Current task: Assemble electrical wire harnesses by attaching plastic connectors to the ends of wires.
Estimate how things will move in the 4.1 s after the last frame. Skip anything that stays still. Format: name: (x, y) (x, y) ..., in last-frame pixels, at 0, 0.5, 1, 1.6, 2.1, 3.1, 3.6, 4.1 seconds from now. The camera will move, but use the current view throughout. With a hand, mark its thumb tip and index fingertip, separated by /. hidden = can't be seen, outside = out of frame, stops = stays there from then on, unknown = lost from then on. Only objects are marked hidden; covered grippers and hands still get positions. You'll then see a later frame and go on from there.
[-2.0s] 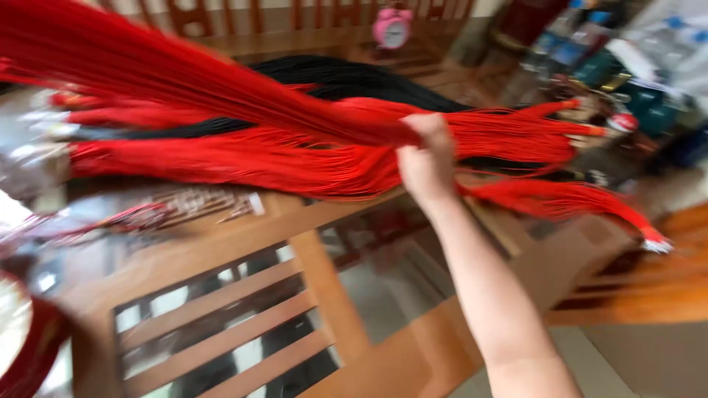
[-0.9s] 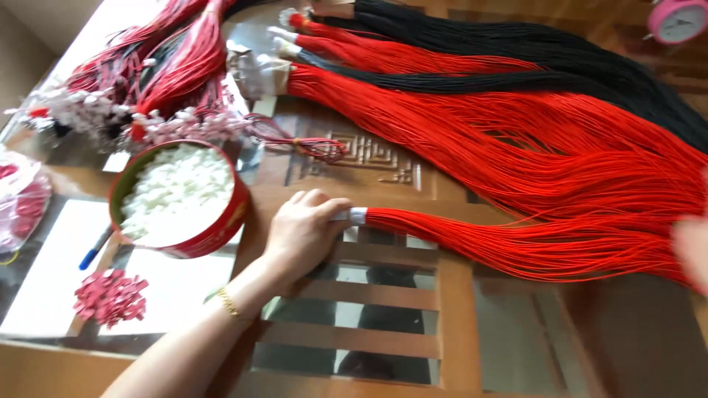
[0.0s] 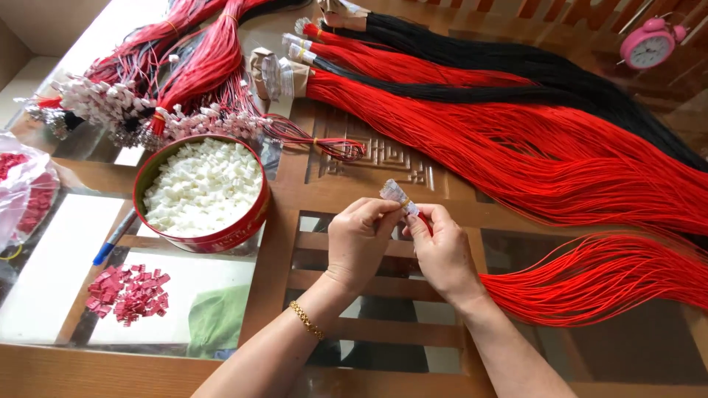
bundle of red wires with metal terminals: (564, 285) (550, 282) (557, 283) (566, 273) (559, 275) (560, 272) (562, 274) (567, 275)
yellow rubber band: (405, 203) (398, 203) (399, 200) (371, 182) hidden hidden hidden hidden
white paper wrapper: (398, 197) (394, 198) (397, 196) (410, 198) (399, 202) (395, 213) (387, 223) (398, 225)
left hand: (402, 211)/(399, 207) (392, 207)/(385, 209) (390, 209)/(387, 217) (350, 180)/(359, 172) (377, 196)/(385, 191) (391, 209)/(387, 193) (380, 203)/(381, 202) (395, 207)/(377, 197)
right hand: (410, 217)/(406, 215) (401, 220)/(404, 213) (407, 212)/(406, 192) (415, 209)/(414, 191) (405, 210)/(403, 192) (408, 213)/(402, 209) (387, 239)/(398, 217) (400, 229)/(393, 204)

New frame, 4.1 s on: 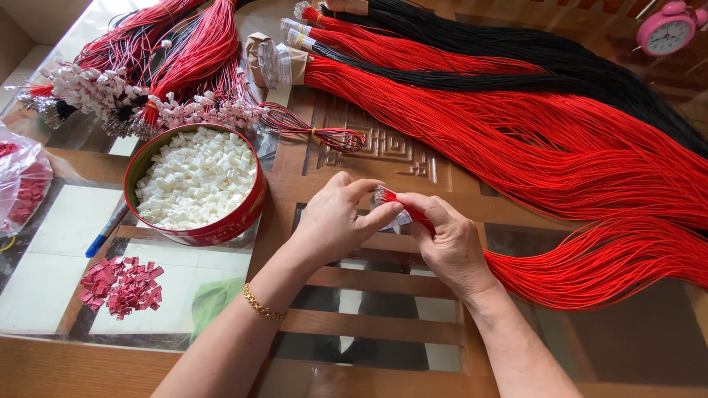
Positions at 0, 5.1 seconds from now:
bundle of red wires with metal terminals: (575, 272) (528, 239)
left hand: (395, 201)/(377, 190) (135, 247)/(153, 232)
right hand: (401, 223)/(394, 197) (386, 229)/(364, 199)

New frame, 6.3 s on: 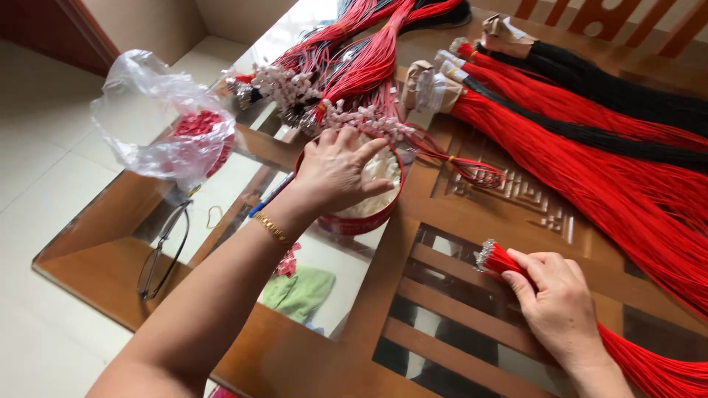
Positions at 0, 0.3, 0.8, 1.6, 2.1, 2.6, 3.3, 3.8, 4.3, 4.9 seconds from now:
bundle of red wires with metal terminals: (653, 370) (647, 369) (678, 386) (684, 381) outside outside outside stops
few red wires with metal terminals: hidden hidden hidden hidden hidden (529, 244) (547, 244) (561, 255) (544, 256) (558, 252)
left hand: (388, 182)/(379, 138) (375, 179)/(367, 140) (341, 148)/(331, 149) (413, 158)/(404, 169) (467, 234)/(453, 233) (456, 211)/(462, 210) (456, 221)/(456, 220) (520, 245)/(528, 242) (514, 245)/(515, 246) (502, 233)/(513, 234)
right hand: (508, 277)/(509, 254) (504, 277)/(507, 254) (504, 277)/(506, 255) (502, 274)/(505, 254) (509, 265)/(506, 253) (524, 253)/(520, 242) (523, 254)/(523, 249) (534, 258)/(537, 255) (519, 260)/(523, 256) (530, 251)/(528, 254)

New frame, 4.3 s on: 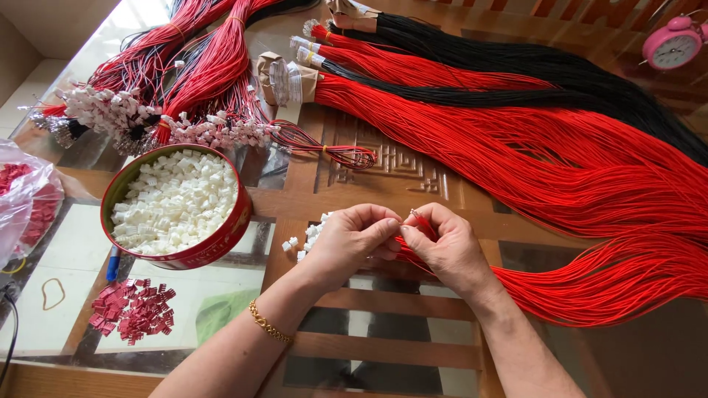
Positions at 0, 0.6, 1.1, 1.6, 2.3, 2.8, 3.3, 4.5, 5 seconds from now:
small tied red and black wire harness: (330, 150) (330, 150) (330, 150) (330, 150) (330, 150) (330, 150) (330, 150) (393, 177) (390, 182)
white plastic connector: hidden (387, 212) (390, 216) (390, 216) (390, 218) (399, 222) (387, 224) (375, 236) hidden
few red wires with metal terminals: (420, 221) (429, 215) (424, 218) (423, 217) (421, 218) (421, 224) (409, 223) (394, 236) hidden
left hand: (393, 219)/(396, 219) (380, 211)/(391, 209) (380, 212)/(388, 208) (378, 209)/(389, 207) (381, 211)/(390, 209) (389, 217)/(395, 212) (329, 172)/(337, 163) (308, 136)/(320, 132) (325, 148)/(331, 148)
right hand: (401, 232)/(404, 227) (407, 221)/(406, 224) (403, 226)/(404, 230) (403, 227)/(402, 230) (399, 229)/(401, 230) (403, 232)/(404, 235) (391, 230)/(391, 232) (378, 241)/(381, 242) (424, 194)/(427, 174)

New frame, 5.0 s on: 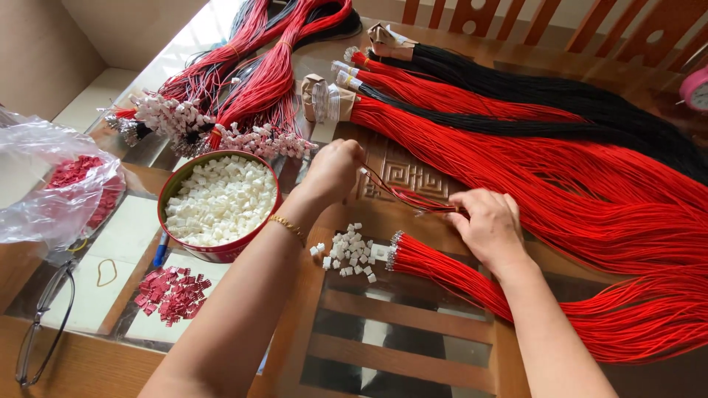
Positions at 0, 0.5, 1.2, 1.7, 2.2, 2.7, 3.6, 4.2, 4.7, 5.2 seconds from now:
bundle of red wires with metal terminals: (586, 326) (586, 326) (586, 326) (586, 326) (586, 326) (572, 318) (570, 301) (561, 299) stops
handful of white plastic connectors: (350, 252) (350, 252) (350, 252) (350, 252) (350, 252) (350, 252) (378, 243) (343, 235) stops
small tied red and black wire harness: (415, 200) (432, 193) (421, 189) (406, 187) (409, 178) (425, 172) stops
white plastic connector: hidden hidden hidden hidden hidden hidden hidden (421, 215) (406, 239) (401, 258)
few red wires with metal terminals: hidden hidden hidden hidden hidden hidden hidden (440, 229) (426, 247) (424, 260)
left hand: (355, 165)/(360, 165) (363, 177)/(370, 177) (357, 175)/(364, 172) (342, 170)/(344, 163) (327, 172)/(329, 151) (363, 205)/(360, 205) (373, 252)/(371, 232) (371, 228)/(381, 218) (394, 247)/(396, 215) (391, 260)/(394, 221)
right hand: (448, 215)/(452, 195) (490, 202)/(485, 201) (476, 207)/(474, 205) (451, 202)/(454, 200) (446, 188)/(448, 185) (432, 242)/(430, 230) (424, 273)/(429, 241) (448, 241)/(441, 236) (434, 250)/(426, 249) (418, 271)/(414, 268)

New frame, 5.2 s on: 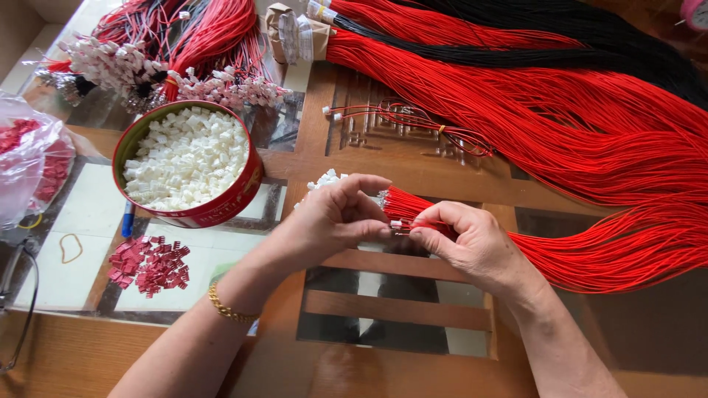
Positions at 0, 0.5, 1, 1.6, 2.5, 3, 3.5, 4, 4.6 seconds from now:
white plastic connector: (396, 224) (408, 218) (420, 209) (445, 216) (444, 225) (428, 228) (418, 236) (408, 245) (385, 304)
white plastic connector: hidden hidden hidden hidden hidden (405, 241) (405, 241) (414, 234) (425, 225)
few red wires with metal terminals: (420, 226) (429, 222) (435, 221) (454, 232) (455, 240) (445, 243) (439, 249) (433, 255) (441, 231)
left hand: (385, 228)/(387, 185) (364, 223)/(360, 204) (378, 211)/(372, 205) (402, 245)/(404, 238) (398, 241)/(404, 230) (397, 240)/(407, 229) (399, 239)/(409, 231) (404, 242)/(409, 236) (364, 219)/(364, 206)
right hand: (414, 238)/(410, 235) (420, 231)/(415, 236) (420, 232)/(418, 235) (435, 244)/(430, 240) (429, 250)/(429, 255) (417, 250)/(421, 250) (418, 252)/(424, 254) (411, 252)/(416, 256) (422, 236)/(422, 227)

